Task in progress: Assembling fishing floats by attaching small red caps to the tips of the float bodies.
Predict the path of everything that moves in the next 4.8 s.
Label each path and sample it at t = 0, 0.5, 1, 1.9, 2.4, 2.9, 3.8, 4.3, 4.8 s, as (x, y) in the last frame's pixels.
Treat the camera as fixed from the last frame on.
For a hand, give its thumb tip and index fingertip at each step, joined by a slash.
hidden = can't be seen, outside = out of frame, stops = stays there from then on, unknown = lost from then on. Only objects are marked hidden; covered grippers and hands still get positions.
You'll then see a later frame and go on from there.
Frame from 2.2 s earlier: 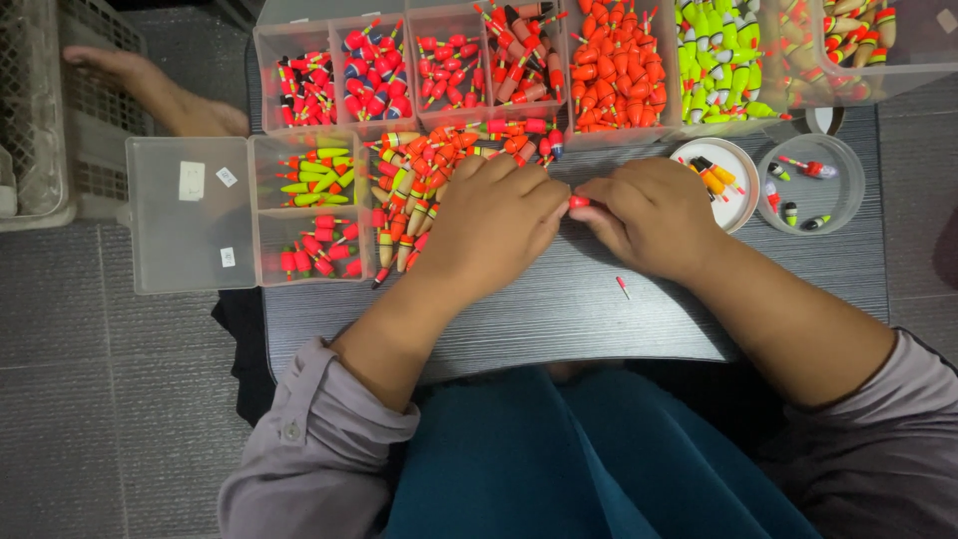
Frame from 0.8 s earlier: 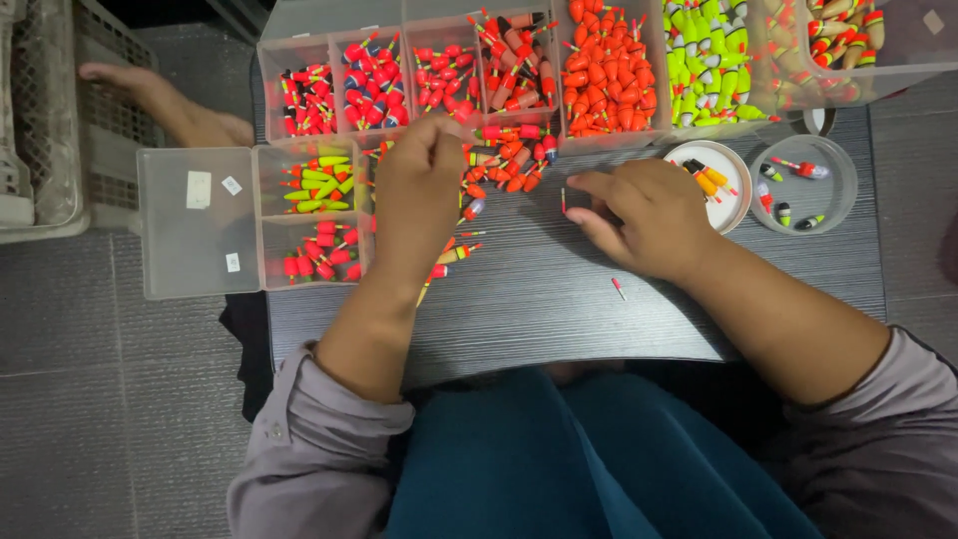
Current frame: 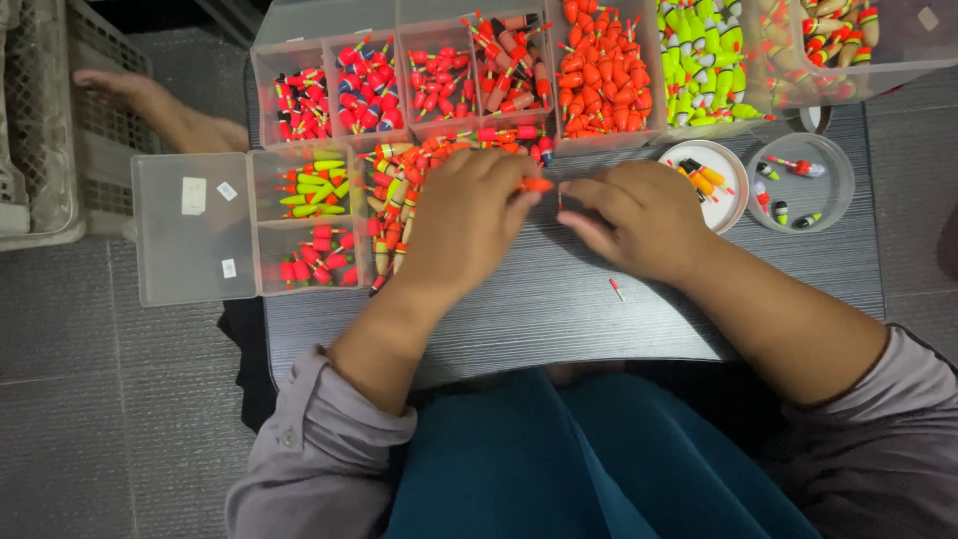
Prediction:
orange fishing float: (534, 184) (564, 209) (574, 201) (574, 200) (575, 200) (575, 203) (574, 201) (574, 200) (556, 157)
left hand: (534, 200)/(537, 171) (547, 210)/(556, 196) (553, 206)/(553, 197) (549, 204)/(549, 200) (552, 204)/(549, 203) (552, 208)/(547, 208) (553, 206)/(550, 203) (550, 208)/(552, 202) (544, 206)/(552, 187)
right hand: (569, 215)/(569, 184) (572, 213)/(568, 198) (569, 206)/(578, 192) (568, 213)/(577, 183) (573, 208)/(580, 183) (576, 208)/(578, 184) (572, 208)/(575, 184) (571, 210)/(577, 185) (589, 187)/(581, 163)

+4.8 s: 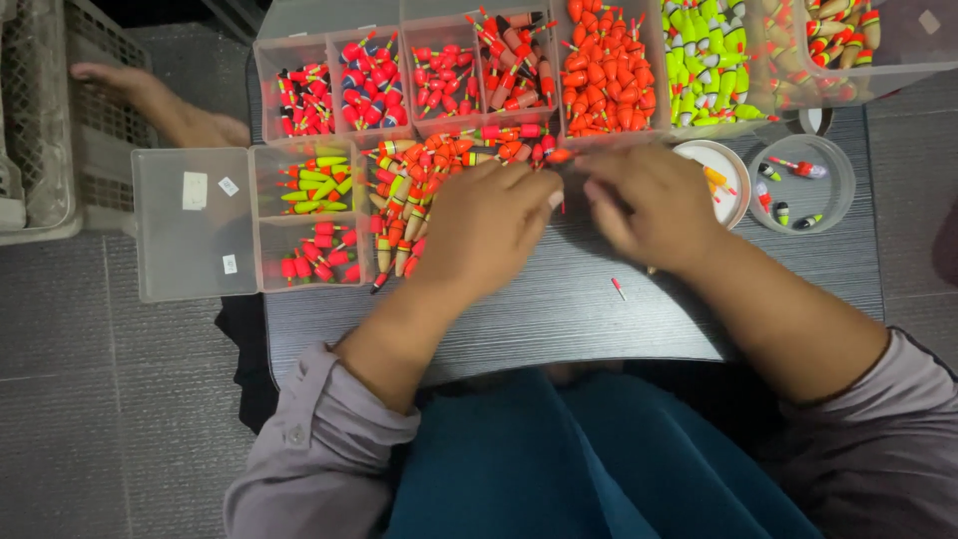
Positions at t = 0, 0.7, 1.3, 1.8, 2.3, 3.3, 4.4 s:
orange fishing float: (558, 156) (566, 179) hidden hidden hidden hidden hidden
orange fishing float: hidden hidden (536, 198) (557, 201) stops
left hand: (546, 204)/(554, 186) (540, 200)/(544, 171) (537, 209)/(534, 175) (572, 216)/(560, 189) stops
right hand: (591, 186)/(583, 162) (575, 186)/(578, 162) (617, 130)/(616, 115) (576, 205)/(576, 196) (581, 202)/(573, 202) (582, 205)/(577, 198) (583, 202)/(577, 192)

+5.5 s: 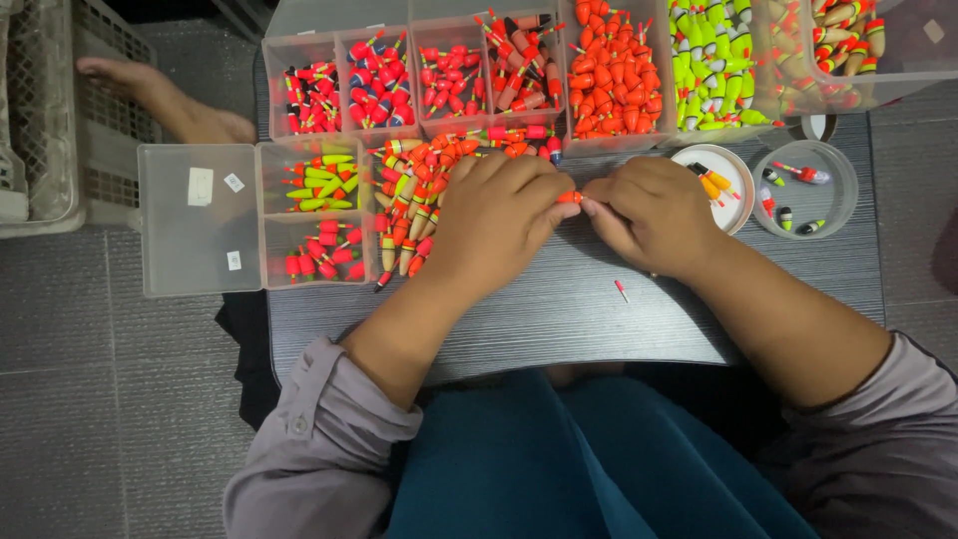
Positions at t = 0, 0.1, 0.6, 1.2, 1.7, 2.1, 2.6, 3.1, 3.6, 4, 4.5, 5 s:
orange fishing float: hidden hidden (525, 181) (530, 180) (563, 186) (566, 205) (566, 202) (569, 201) (565, 199) (567, 201) (569, 201) (652, 88)
left hand: (575, 207)/(570, 181) (572, 206)/(572, 169) (526, 200)/(515, 163) (525, 191)/(519, 162) (560, 197)/(555, 175) (576, 214)/(572, 191) (574, 207)/(569, 189) (583, 216)/(579, 177) (574, 213)/(569, 175) (570, 206)/(572, 186) (565, 202)/(571, 188) (522, 190)/(513, 158)
right hand: (588, 201)/(584, 191) (591, 195)/(588, 184) (662, 138)/(655, 111) (633, 89)/(616, 72) (579, 191)/(585, 180) (583, 210)/(583, 198) (588, 205)/(584, 196) (597, 205)/(584, 207) (590, 209)/(589, 202) (588, 210)/(586, 203) (589, 208)/(585, 207) (670, 113)/(676, 93)

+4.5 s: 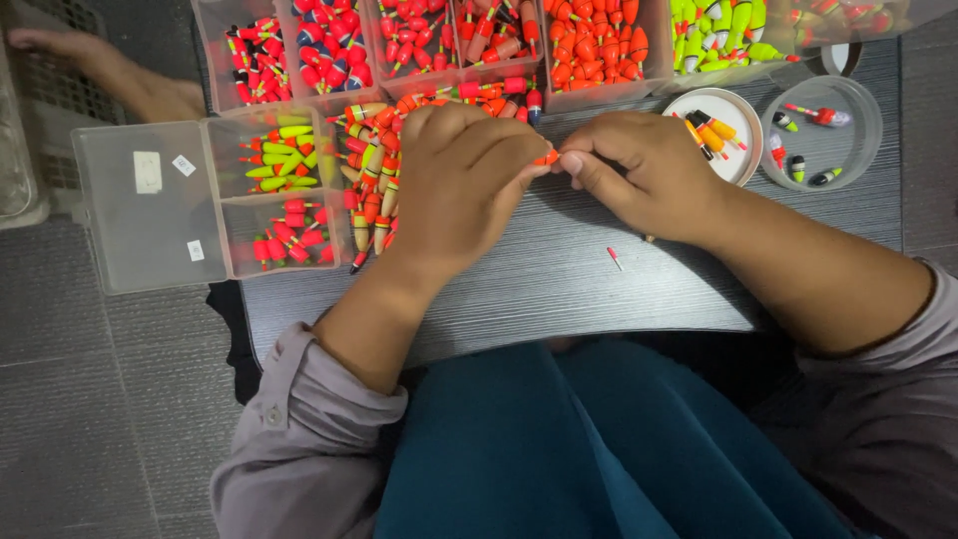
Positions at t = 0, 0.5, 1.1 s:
orange fishing float: (546, 159) (639, 14) hidden
red fishing float: hidden (504, 117) (541, 137)
left hand: (541, 160)/(544, 145) (498, 148)/(483, 112) (520, 151)/(518, 138)
right hand: (572, 165)/(568, 164) (660, 45)/(667, 19) (557, 154)/(562, 119)

